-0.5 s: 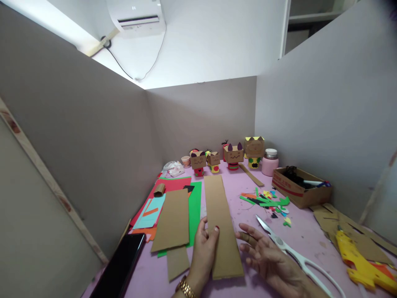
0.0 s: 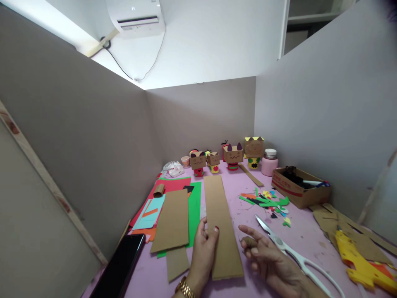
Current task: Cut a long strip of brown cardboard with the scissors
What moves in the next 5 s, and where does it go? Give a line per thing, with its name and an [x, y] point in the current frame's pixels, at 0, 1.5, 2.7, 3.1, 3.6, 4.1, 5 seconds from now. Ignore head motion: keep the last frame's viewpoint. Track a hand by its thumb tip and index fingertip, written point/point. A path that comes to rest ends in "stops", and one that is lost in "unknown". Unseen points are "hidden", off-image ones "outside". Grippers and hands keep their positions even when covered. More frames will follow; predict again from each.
right hand: [250, 253]/[243, 229] [258, 261]/[249, 233] [257, 260]/[248, 233] [257, 260]/[249, 233] [257, 263]/[248, 233] [257, 261]/[248, 233] [255, 256]/[249, 233]

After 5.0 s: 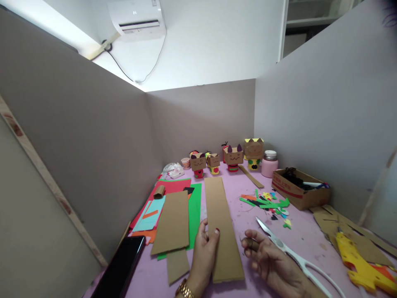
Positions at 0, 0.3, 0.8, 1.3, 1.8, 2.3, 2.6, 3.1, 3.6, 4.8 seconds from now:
long brown cardboard strip: [221, 227] [221, 227] [222, 227] [228, 231] [230, 249] [242, 257] [239, 254] [237, 268] [238, 217] [216, 233]
left hand: [218, 228]/[215, 219] [218, 227]/[214, 219] [218, 228]/[215, 219] [219, 229]/[220, 225] [223, 230]/[229, 235] [230, 235]/[247, 243] [224, 231]/[247, 240] [223, 230]/[232, 233] [230, 239]/[232, 228] [213, 234]/[232, 230]
right hand: [255, 258]/[249, 235] [255, 256]/[248, 234] [252, 252]/[247, 235] [240, 252]/[240, 259] [241, 249]/[242, 261] [251, 232]/[252, 247] [251, 232]/[252, 242] [244, 247]/[240, 247] [262, 228]/[266, 225] [242, 273]/[234, 270]

